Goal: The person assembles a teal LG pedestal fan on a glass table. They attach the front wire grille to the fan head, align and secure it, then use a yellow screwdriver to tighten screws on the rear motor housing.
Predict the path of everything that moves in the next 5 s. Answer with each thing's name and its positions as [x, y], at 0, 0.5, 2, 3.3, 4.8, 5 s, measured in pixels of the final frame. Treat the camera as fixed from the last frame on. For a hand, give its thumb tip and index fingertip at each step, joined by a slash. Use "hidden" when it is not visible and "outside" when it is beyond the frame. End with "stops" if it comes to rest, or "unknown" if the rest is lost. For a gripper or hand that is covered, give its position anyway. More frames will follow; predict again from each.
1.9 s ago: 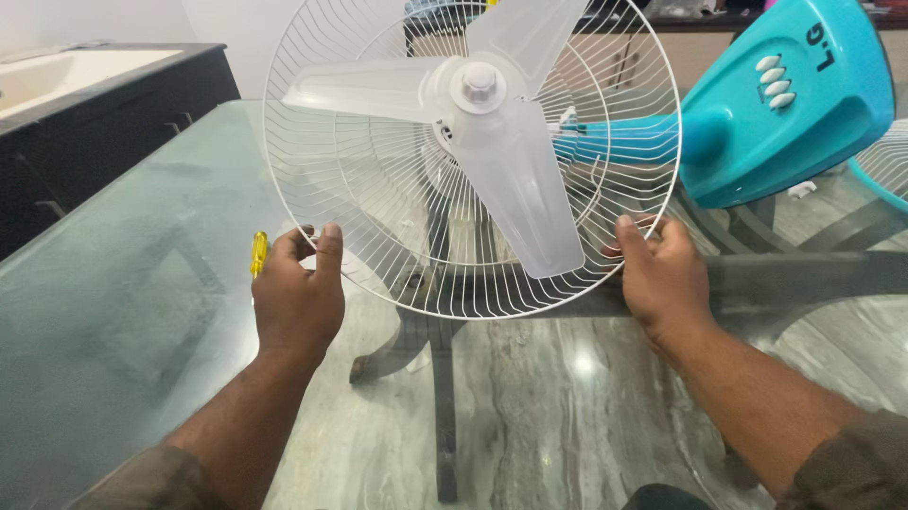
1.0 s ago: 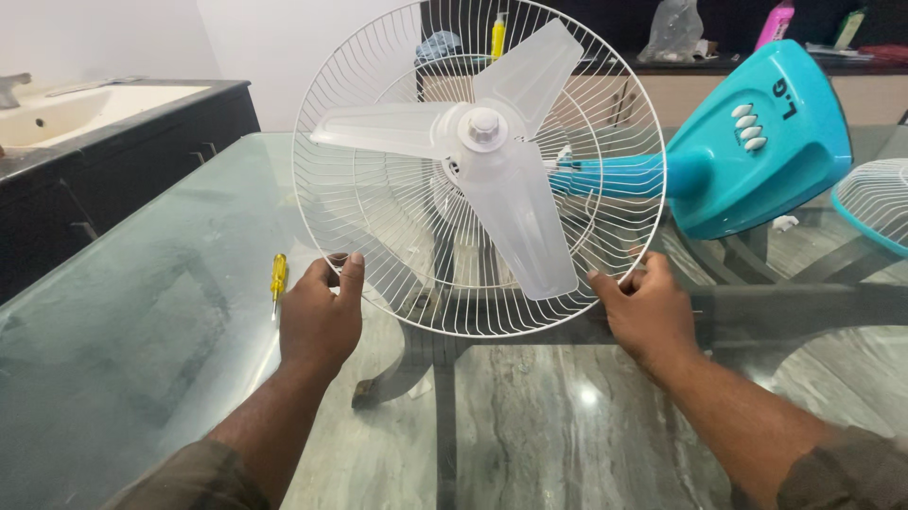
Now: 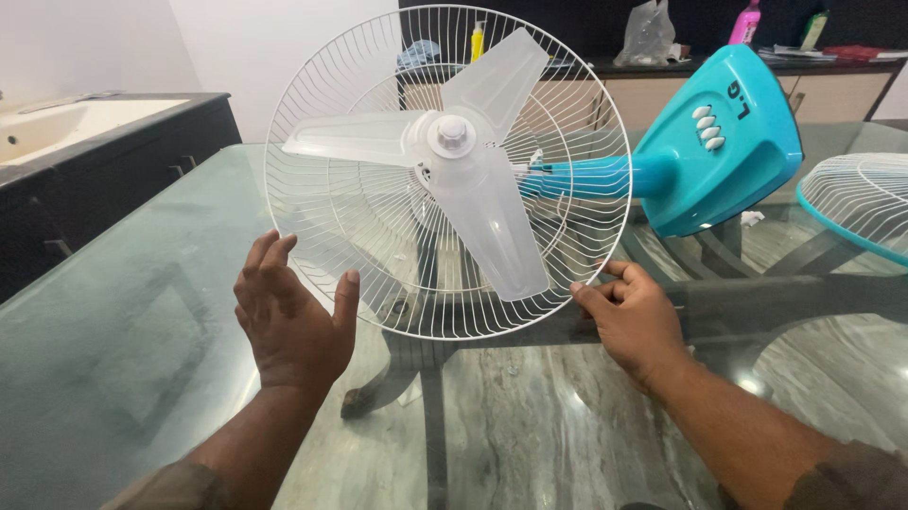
front wire grille with teal rim and LG cap: [877, 201] [877, 201] [877, 201] outside outside outside
left hand: [350, 282]/[286, 238] [407, 257]/[350, 205] [781, 298]/[766, 239] [829, 290]/[806, 256] [867, 251]/[853, 278] [870, 246]/[834, 262]
right hand: [574, 286]/[595, 268] [618, 277]/[624, 286] outside [872, 313]/outside outside outside

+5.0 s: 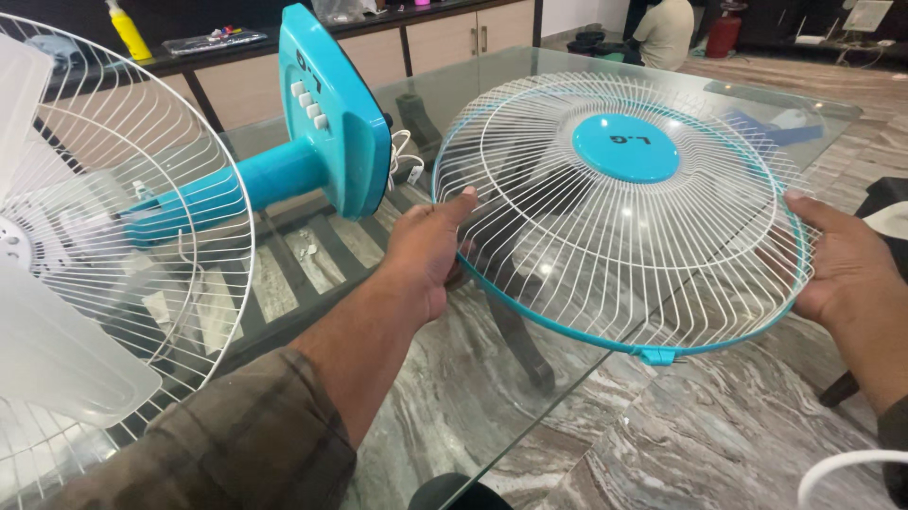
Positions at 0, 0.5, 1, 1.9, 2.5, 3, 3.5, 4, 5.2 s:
front wire grille with teal rim and LG cap: [624, 191] [630, 143] [475, 66] outside outside outside outside outside outside
left hand: [472, 191]/[466, 210] [433, 131]/[436, 137] [134, 103]/[162, 116] outside outside outside outside outside outside
right hand: [796, 196]/[770, 204] [827, 204]/[756, 228] [747, 87]/[677, 117] [239, 160]/[244, 163] [178, 185]/[159, 201] [164, 203]/[151, 206] [156, 199]/[148, 215] [137, 296]/[132, 270] [161, 298]/[147, 288]

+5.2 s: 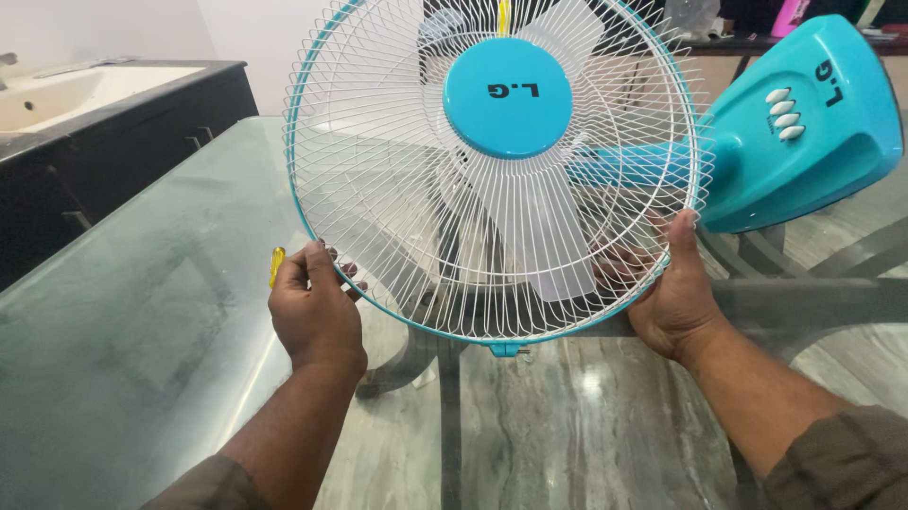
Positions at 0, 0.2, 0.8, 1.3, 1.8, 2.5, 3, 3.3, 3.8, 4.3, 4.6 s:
teal fan with white blades and rear grille: [570, 166] [570, 166] [568, 167] [584, 165] [590, 165] [589, 167] [590, 161] [591, 164] [586, 164] stops
left hand: [316, 246]/[331, 252] [316, 251]/[327, 253] [312, 252]/[327, 256] [339, 248]/[347, 258] [354, 249]/[360, 258] [351, 249]/[363, 262] [348, 251]/[357, 253] [354, 253]/[352, 250] [349, 257]/[355, 255] stops
right hand: [692, 211]/[614, 202] [697, 213]/[623, 200] [687, 217]/[641, 198] [689, 210]/[673, 203] [698, 208]/[662, 203] [664, 224]/[660, 227] [652, 224]/[663, 225] stops

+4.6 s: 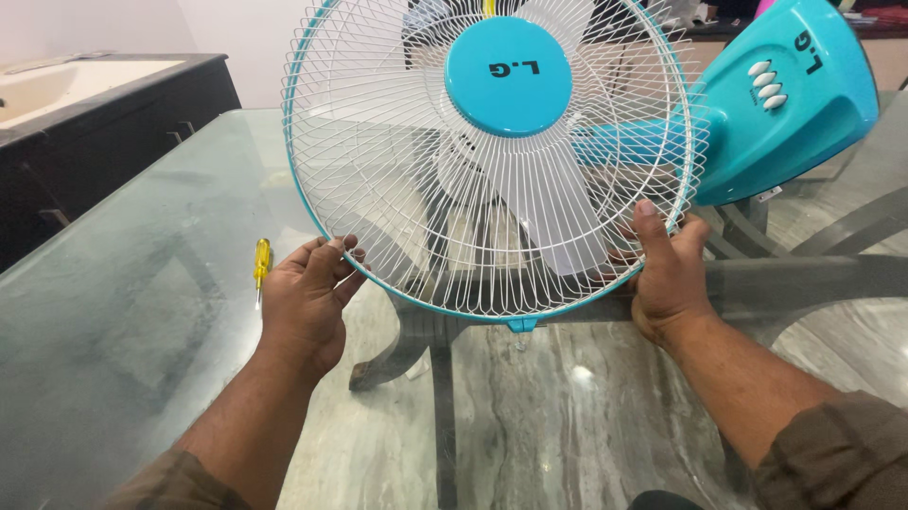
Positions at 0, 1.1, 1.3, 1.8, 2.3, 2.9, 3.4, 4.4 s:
left hand: [335, 244]/[344, 242] [335, 236]/[338, 239] [335, 239]/[339, 238] [331, 246]/[338, 236] [347, 262]/[361, 265] [359, 262]/[367, 262] [359, 262]/[370, 265] [292, 203]/[313, 206]
right hand: [645, 206]/[660, 208] [651, 214]/[668, 223] [643, 217]/[665, 221] [634, 218]/[657, 222] [635, 214]/[656, 221] [636, 218]/[653, 222] [629, 216]/[648, 220] [608, 219]/[653, 219]

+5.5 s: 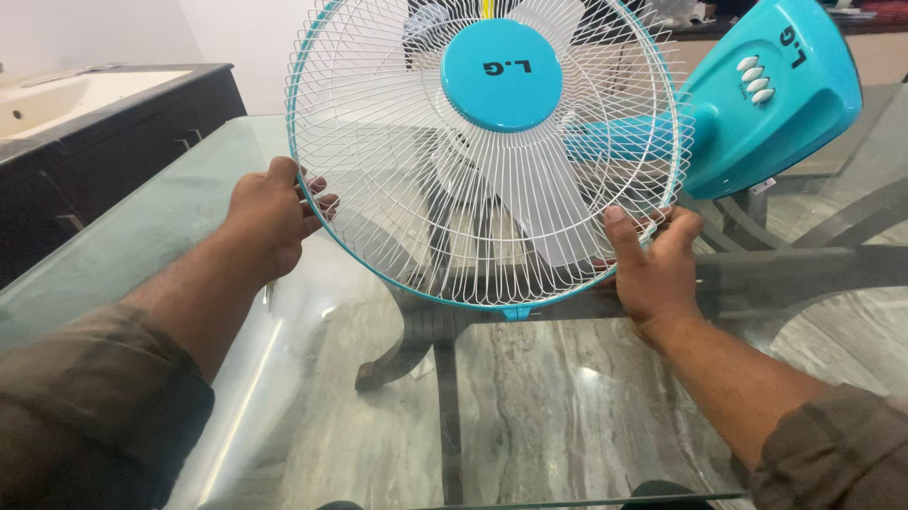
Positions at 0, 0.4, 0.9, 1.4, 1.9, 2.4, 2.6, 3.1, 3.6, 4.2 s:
teal fan with white blades and rear grille: [563, 142] [588, 141] [585, 136] stops
front wire grille with teal rim and LG cap: [494, 101] [516, 107] [510, 100] [509, 103] [508, 106] [504, 104] [504, 105] [510, 99] [504, 100] [503, 101]
left hand: [293, 167]/[306, 176] [307, 181]/[323, 193] [286, 143]/[297, 151] [290, 116]/[306, 130] [293, 118]/[302, 133] [287, 115]/[290, 119] [293, 117]/[299, 129] [297, 99]/[305, 107] [277, 109]/[292, 114] [281, 115]/[290, 124]
right hand: [612, 212]/[658, 210] [652, 200]/[677, 200] [649, 197]/[674, 201] [647, 200]/[673, 202] [645, 202]/[672, 202] [644, 201]/[670, 192] [643, 201]/[672, 187] [653, 201]/[684, 185] [632, 210]/[679, 185] [645, 202]/[679, 192]

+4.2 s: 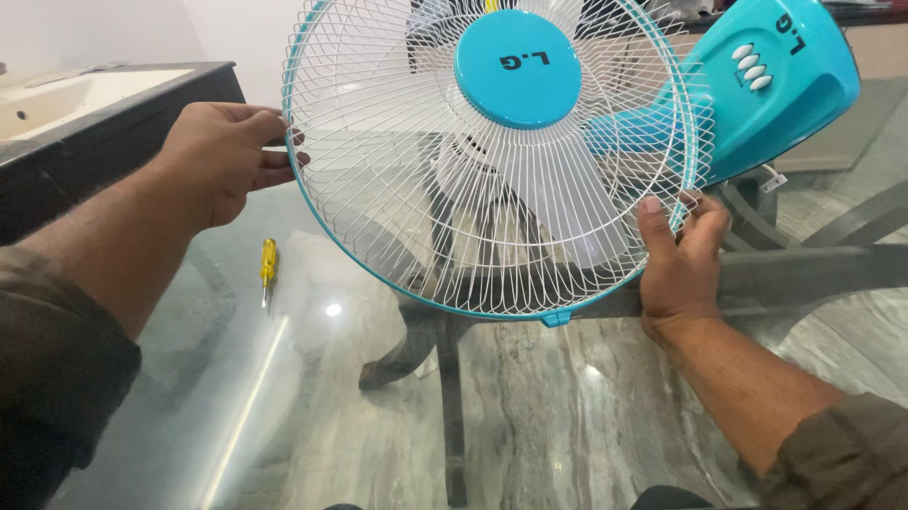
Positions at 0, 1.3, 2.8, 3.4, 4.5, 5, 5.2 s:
left hand: [283, 116]/[291, 125] [326, 208]/[328, 181] [335, 222]/[387, 222] [335, 219]/[377, 208] [339, 222]/[377, 210] stops
right hand: [650, 200]/[685, 190] [674, 119]/[610, 145] [689, 130]/[621, 152] [694, 128]/[630, 140] [688, 133]/[641, 142] [688, 142]/[644, 145] [689, 142]/[645, 147]

